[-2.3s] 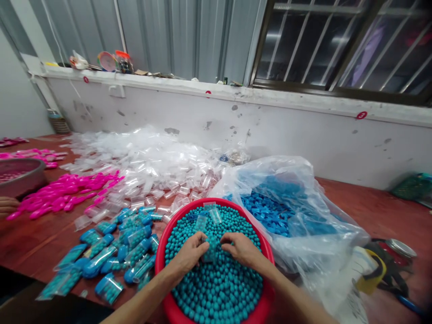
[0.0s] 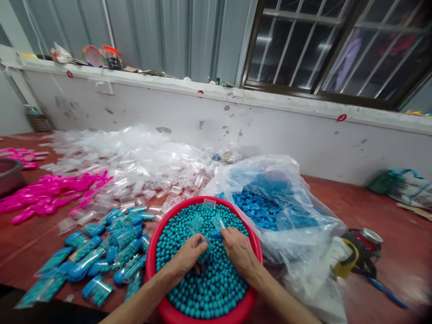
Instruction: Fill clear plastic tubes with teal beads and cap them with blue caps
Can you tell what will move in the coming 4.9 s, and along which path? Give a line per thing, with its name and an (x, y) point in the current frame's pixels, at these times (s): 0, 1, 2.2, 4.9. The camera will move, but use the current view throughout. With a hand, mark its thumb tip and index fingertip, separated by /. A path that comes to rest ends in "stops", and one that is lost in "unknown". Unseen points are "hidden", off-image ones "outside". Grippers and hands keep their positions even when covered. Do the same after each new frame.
blue plastic cap piece: (216, 235) (204, 240) (207, 241) hidden
left hand: (211, 241)/(208, 244) (208, 240)/(207, 236) (212, 249)/(214, 234) (248, 186)/(247, 186)
right hand: (225, 238)/(220, 240) (216, 251)/(209, 244) (199, 271)/(206, 232) unknown

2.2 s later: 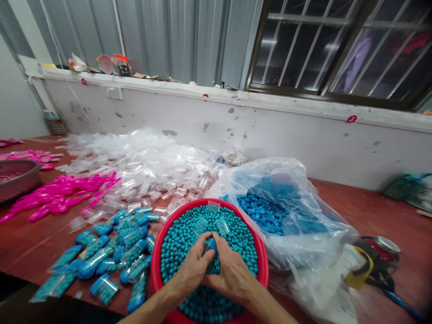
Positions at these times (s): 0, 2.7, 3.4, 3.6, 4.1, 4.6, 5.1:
handful of blue plastic cap pieces: hidden (264, 194) (251, 203) (252, 213) (253, 223) (231, 227) (231, 227)
left hand: (216, 252)/(218, 237) (252, 189)/(252, 189) (237, 210)/(237, 206) (235, 221)/(238, 219) (233, 231)/(238, 231) (188, 230)/(191, 225) (187, 233)/(188, 223)

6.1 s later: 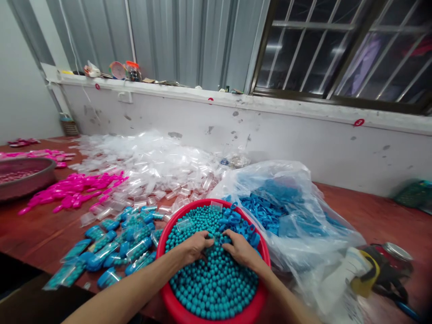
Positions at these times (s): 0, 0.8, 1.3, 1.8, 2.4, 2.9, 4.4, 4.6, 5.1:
small clear plastic bag: (215, 241) (221, 250) (213, 245) (205, 247) (203, 253) (208, 250) (205, 247) (206, 249) (210, 253)
blue plastic cap piece: hidden hidden (227, 234) (221, 237) (218, 246) (214, 242) (207, 237) (208, 240) (210, 241)
left hand: (219, 242)/(215, 242) (216, 255)/(213, 251) (215, 241)/(216, 236) (209, 240)/(208, 240) (210, 242)/(209, 246) (210, 254)/(211, 246) (209, 240)/(209, 233) (210, 242)/(212, 235) (215, 244)/(218, 234)
right hand: (226, 245)/(220, 237) (230, 245)/(225, 243) (232, 236)/(227, 236) (227, 240)/(218, 237) (220, 250)/(219, 244) (215, 245)/(214, 243) (214, 244)/(205, 240) (220, 242)/(215, 230) (200, 277)/(212, 230)

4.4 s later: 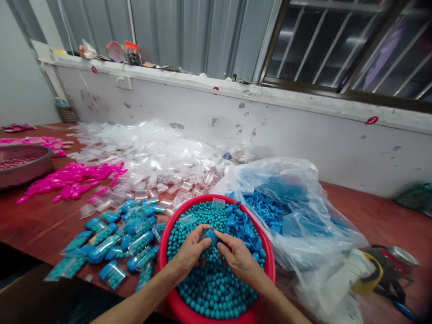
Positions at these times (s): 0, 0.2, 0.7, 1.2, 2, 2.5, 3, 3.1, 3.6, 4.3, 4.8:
small clear plastic bag: (208, 245) (209, 247) (213, 251) (210, 258) (173, 276) (144, 289) hidden hidden hidden hidden hidden
small clear plastic bag: (187, 220) (187, 220) (187, 220) (187, 220) (199, 235) (217, 241) (219, 240) (219, 242) (215, 245) (205, 245) (201, 242)
left hand: (214, 239)/(213, 232) (215, 241)/(215, 233) (221, 244)/(223, 233) (212, 244)/(216, 236) (193, 239)/(197, 234) (202, 255)/(211, 242) (224, 251)/(223, 245) (223, 248)/(221, 242) (219, 243)/(216, 240) (210, 237)/(206, 238) (205, 232)/(204, 233)
right hand: (219, 244)/(209, 239) (224, 242)/(219, 229) (204, 276)/(216, 228) (202, 278)/(209, 230) (206, 239)/(197, 232) (225, 252)/(224, 239) (226, 239)/(221, 238) (226, 241)/(222, 239) (224, 248)/(214, 238) (221, 214)/(217, 217) (229, 233)/(224, 223)

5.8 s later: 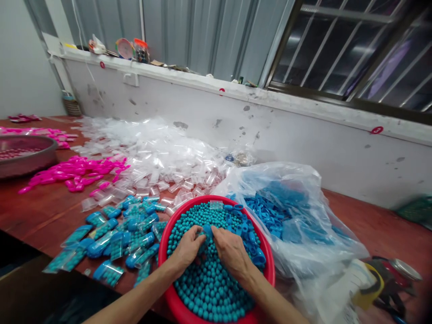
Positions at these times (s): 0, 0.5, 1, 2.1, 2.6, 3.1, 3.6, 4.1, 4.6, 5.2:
small clear plastic bag: (205, 241) (209, 244) (210, 241) (210, 244) (211, 245) (209, 247) (203, 252) (146, 276) hidden hidden
small clear plastic bag: (216, 205) (216, 205) (216, 205) (216, 205) (216, 205) (216, 205) (216, 205) (218, 202) (211, 214) (210, 232)
left hand: (209, 235)/(208, 235) (213, 239)/(212, 228) (214, 237)/(213, 228) (215, 241)/(215, 227) (215, 240)/(215, 232) (214, 241)/(217, 229) (206, 239)/(210, 230) (170, 218)/(171, 207) (205, 218)/(203, 210) (213, 231)/(213, 232)
right hand: (218, 236)/(212, 229) (219, 241)/(212, 250) (221, 234)/(212, 234) (220, 242)/(218, 255) (221, 242)/(218, 241) (199, 269)/(211, 223) (196, 269)/(203, 226) (216, 208)/(212, 202) (216, 214)/(212, 213) (210, 237)/(210, 242)

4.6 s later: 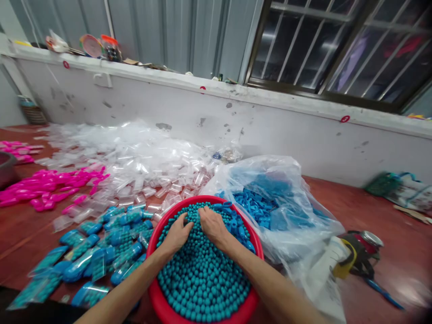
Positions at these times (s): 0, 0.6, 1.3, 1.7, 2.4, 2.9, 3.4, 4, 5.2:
small clear plastic bag: (198, 216) (199, 234) (215, 245) (209, 247) (204, 245) (200, 245) (202, 243) (201, 252) hidden
blue plastic cap piece: hidden hidden hidden (218, 211) (206, 234) (201, 237) (204, 235) (201, 241) hidden
left hand: (193, 222)/(190, 213) (200, 234)/(200, 234) (218, 250)/(214, 250) (212, 244)/(211, 244) (208, 240)/(206, 232) (204, 239)/(202, 232) (204, 240)/(203, 228) (208, 242)/(206, 240) (134, 293)/(147, 268)
right hand: (203, 215)/(200, 215) (198, 240)/(199, 245) (221, 246)/(220, 243) (215, 221)/(214, 221) (211, 234)/(203, 237) (209, 243)/(203, 249) (204, 250)/(201, 230) (194, 271)/(198, 240) (161, 251)/(151, 242)

